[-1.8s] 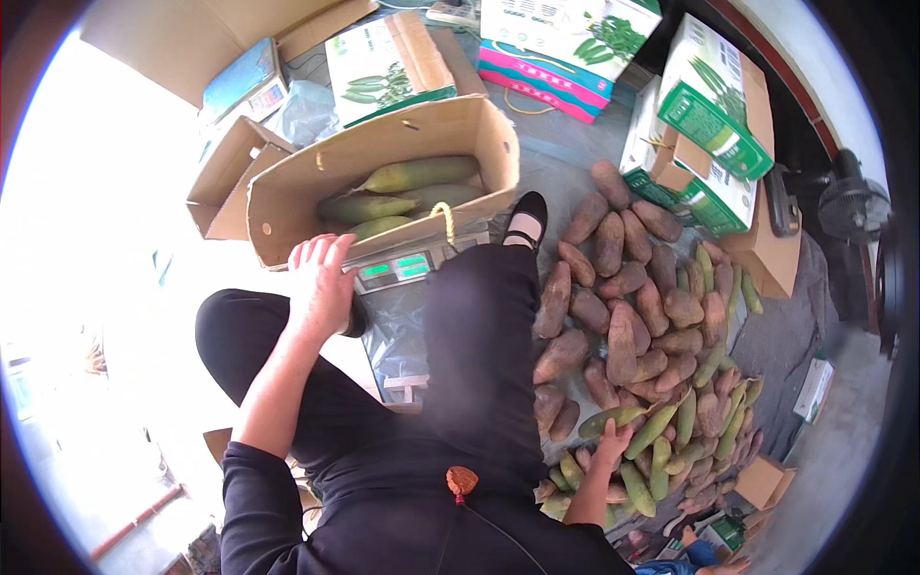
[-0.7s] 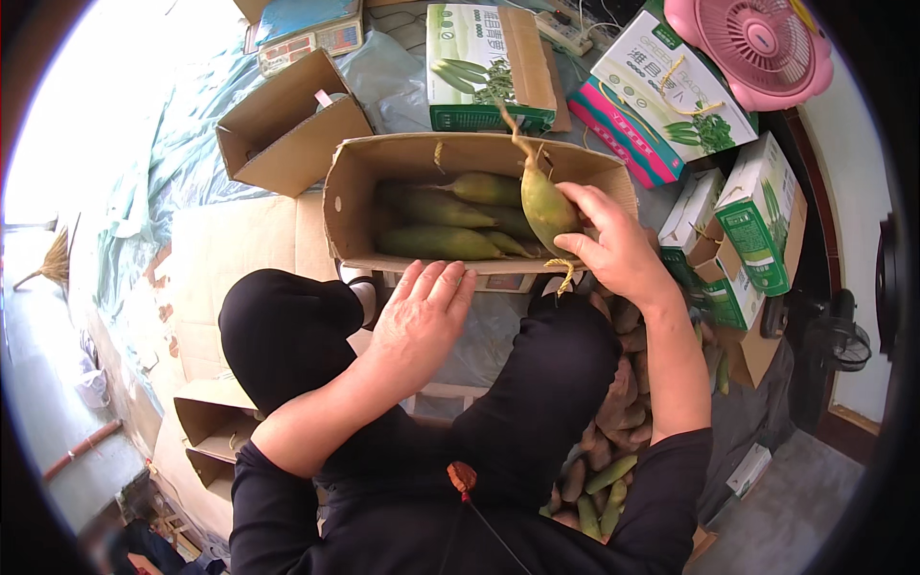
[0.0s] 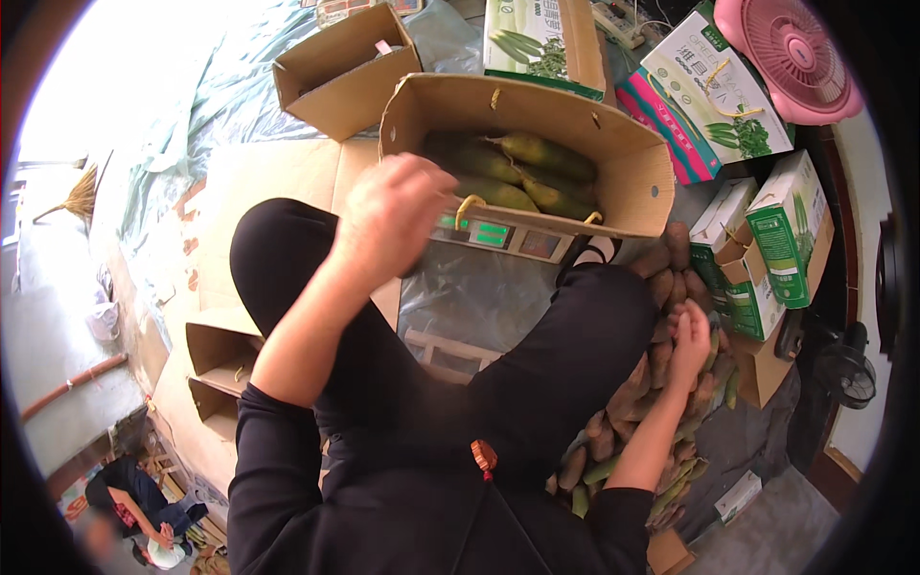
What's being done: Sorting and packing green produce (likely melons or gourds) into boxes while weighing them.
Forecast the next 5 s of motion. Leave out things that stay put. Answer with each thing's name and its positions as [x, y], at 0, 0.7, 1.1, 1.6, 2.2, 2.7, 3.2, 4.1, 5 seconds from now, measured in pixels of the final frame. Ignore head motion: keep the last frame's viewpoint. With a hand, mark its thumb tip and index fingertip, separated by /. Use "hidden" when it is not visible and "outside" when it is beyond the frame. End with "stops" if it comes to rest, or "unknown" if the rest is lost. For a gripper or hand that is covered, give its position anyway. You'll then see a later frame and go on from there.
curved green radish with root tail: [611, 467] [611, 467] [611, 467] [596, 463] [597, 467] [601, 471] [683, 419] [483, 139] [483, 139]
left hand: [447, 207]/[447, 190] [326, 236]/[311, 226] [323, 223]/[307, 216] [320, 216]/[304, 205] [343, 221]/[326, 213] [355, 229]/[335, 223] [362, 235]/[345, 227] [362, 232]/[352, 225] [358, 226]/[341, 217]
right hand: [684, 315]/[686, 302] [561, 394]/[561, 387] [562, 414]/[563, 409] [622, 448]/[626, 450] [627, 452]/[632, 451] [627, 466]/[633, 467] [705, 449]/[716, 449] [681, 216]/[684, 195] [551, 392]/[550, 387]

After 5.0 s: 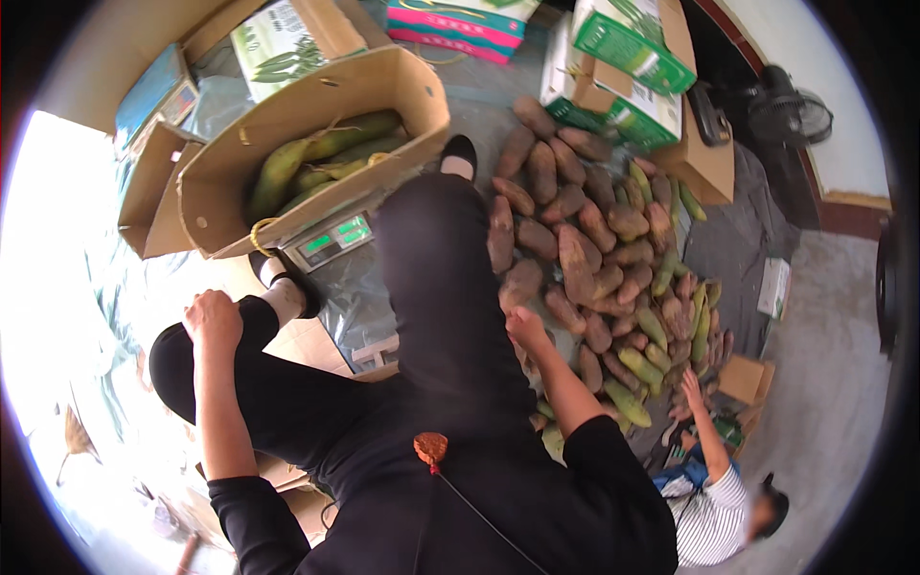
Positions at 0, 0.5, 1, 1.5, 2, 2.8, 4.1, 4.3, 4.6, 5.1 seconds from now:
long green radish: hidden hidden hidden hidden hidden [597, 150] [341, 153] stops
left hand: [233, 308]/[219, 311] [223, 303]/[211, 309] [224, 292]/[208, 295] [210, 294]/[196, 296] [231, 296]/[219, 301] [206, 259]/[199, 234] [202, 252]/[196, 232] [206, 245]/[200, 229] [207, 247]/[199, 225] [179, 219]/[168, 215]
right hand: [504, 320]/[501, 316] [516, 341]/[514, 338] [539, 380]/[538, 377] [506, 399]/[513, 395] [508, 406]/[512, 391] [653, 184]/[651, 167] [529, 295]/[524, 296] [529, 298]/[524, 305] [528, 283]/[521, 286] [513, 142]/[512, 139]

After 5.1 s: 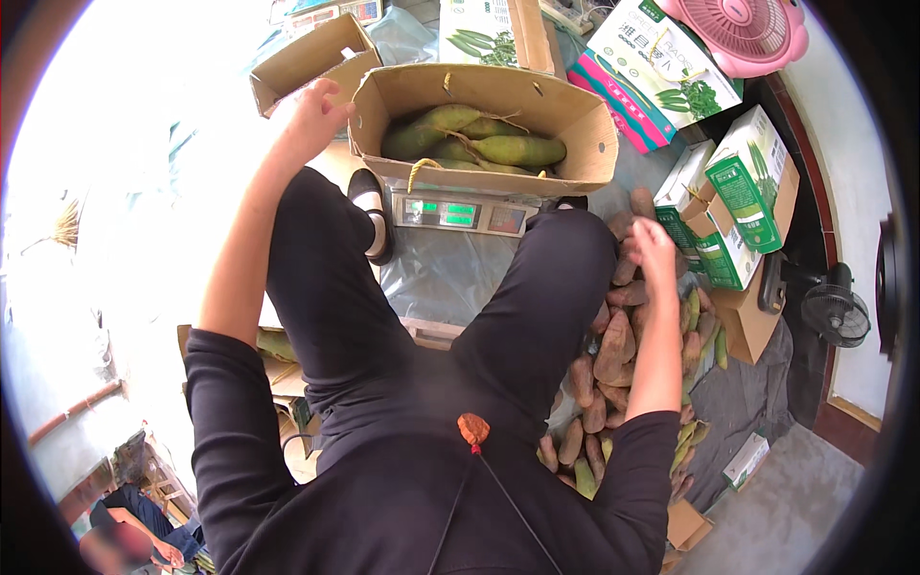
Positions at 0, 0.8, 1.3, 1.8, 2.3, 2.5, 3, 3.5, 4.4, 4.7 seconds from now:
open cardboard box with yellow rope handles: [483, 129] [467, 124] [295, 145] [266, 260] [258, 276] [253, 276] [276, 273] stops
green and white printed carton with rope handles: [752, 177] [752, 177] [752, 177] [752, 177] [752, 177] [752, 177] [752, 177] [752, 177] [797, 179] [800, 188]
left hand: [346, 104]/[335, 94] [348, 120]/[337, 131] [220, 185]/[220, 198] [212, 266]/[211, 272] [196, 281]/[194, 277] [203, 264]/[201, 259] [362, 128]/[369, 113] [448, 154]/[453, 145] [432, 149]/[434, 144] [427, 150]/[430, 145]
right hand: [635, 223]/[632, 221] [598, 133]/[607, 141] [449, 86]/[468, 87] [337, 247]/[347, 241] [371, 121]/[388, 123] [557, 110]/[560, 124] [702, 263]/[698, 262] [753, 258]/[751, 258] [770, 234]/[763, 240] [791, 231]/[785, 233]

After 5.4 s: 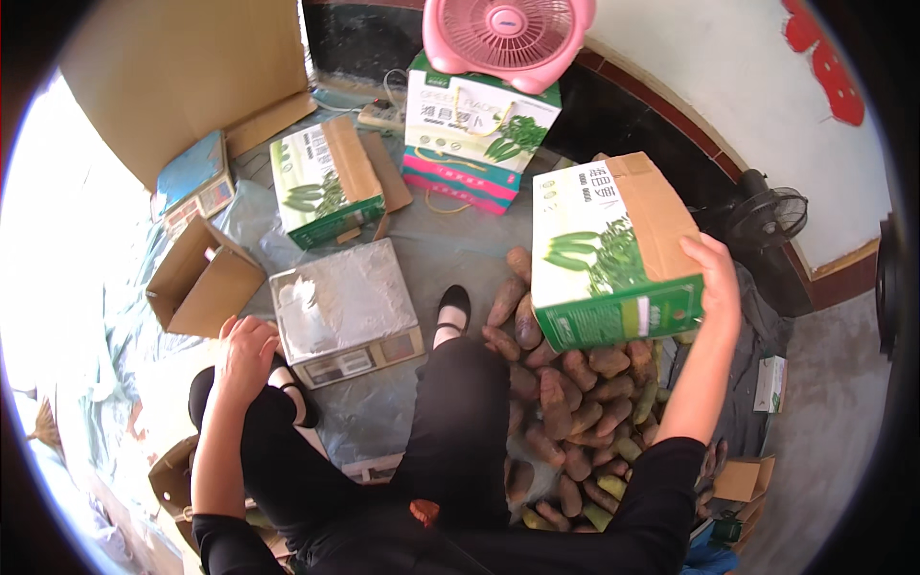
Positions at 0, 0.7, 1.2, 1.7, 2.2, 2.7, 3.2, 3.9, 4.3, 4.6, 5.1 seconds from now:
green and white printed carton with rope handles: [615, 252] [333, 240] [333, 299] [338, 296] [338, 296] [338, 296] [337, 296] [333, 296] [325, 298] [320, 298] [331, 296]
large tapered sweet potato: [553, 402] [553, 402] [553, 402] [553, 402] [553, 402] [553, 402] [550, 389] [552, 351] [389, 239] [324, 285] [353, 291]
left hand: [274, 342]/[275, 338] [248, 347]/[249, 339] [257, 348]/[258, 339] [253, 342]/[258, 333] [250, 339]/[255, 330] [253, 349]/[258, 328] [290, 352]/[293, 324] [293, 349]/[295, 341] [292, 346]/[300, 338] [290, 349]/[298, 343] [289, 351]/[292, 345]
right hand: [686, 241]/[676, 231] [424, 275]/[435, 266] [422, 309]/[422, 296] [543, 385]/[543, 377] [478, 494]/[476, 491] [532, 449]/[540, 441] [543, 416]/[568, 393] [567, 360]/[561, 348] [409, 274]/[403, 216] [361, 301]/[343, 259] [371, 316]/[361, 297]

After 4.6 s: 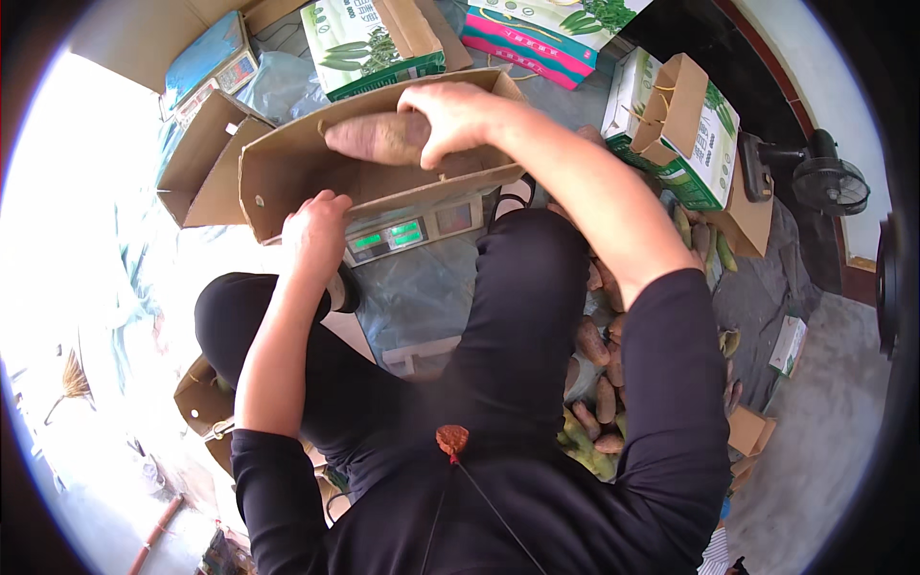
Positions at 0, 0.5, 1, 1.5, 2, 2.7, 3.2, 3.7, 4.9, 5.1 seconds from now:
green and white printed carton with rope handles: [377, 158] [390, 155] [395, 151] [395, 149] [397, 155] [401, 154] [395, 149] [378, 157] [393, 147] [394, 149]
large tapered sweet potato: [385, 139] [419, 150] [446, 160] stops
small reddish sweet potato: [665, 326] [665, 326] [665, 326] [665, 326] [665, 326] [667, 320] [652, 294] [541, 131] hidden hidden
left hand: [337, 220]/[347, 212] [335, 223]/[339, 216] [339, 217]/[338, 204] [334, 214]/[331, 198] [332, 215]/[332, 200] [321, 221]/[323, 206] [337, 223]/[342, 217] [345, 229]/[348, 222] [332, 218]/[336, 203] [325, 216]/[330, 199]
right hand: [433, 160]/[410, 111] [434, 181]/[421, 159] [612, 181]/[613, 155] [575, 348]/[578, 344] [629, 341]/[636, 340] [647, 320]/[648, 325] [646, 307]/[644, 305] [589, 178]/[573, 140] [589, 298]/[589, 294] [591, 336]/[593, 333]

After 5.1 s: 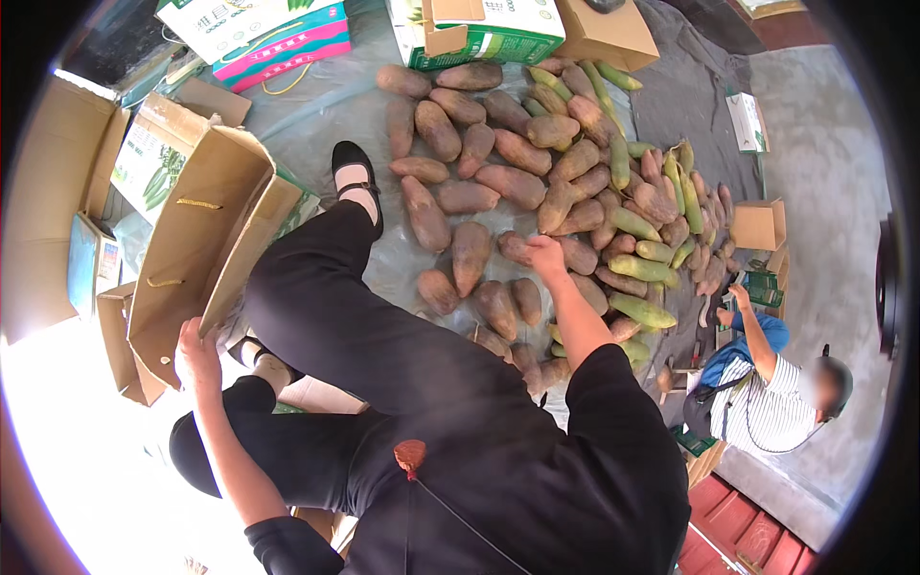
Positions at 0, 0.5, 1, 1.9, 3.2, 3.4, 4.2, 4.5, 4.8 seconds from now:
oblong brown sweet potato: [555, 206] [557, 207] [560, 202] [418, 110] [209, 282] stops
left hand: [207, 335]/[202, 320] [207, 344]/[202, 327] [213, 341]/[214, 333] [225, 336]/[227, 327] [215, 333]/[211, 321] [213, 335]/[208, 324] [207, 344]/[204, 335] [210, 341]/[209, 332] [214, 340]/[216, 331]
right hand: [525, 248]/[526, 242] [544, 226]/[567, 226] [542, 217]/[565, 222] [451, 143]/[429, 108] [420, 181]/[414, 173] [481, 256]/[480, 250] [490, 166]/[500, 156] [480, 143]/[492, 139] [475, 139]/[492, 135]

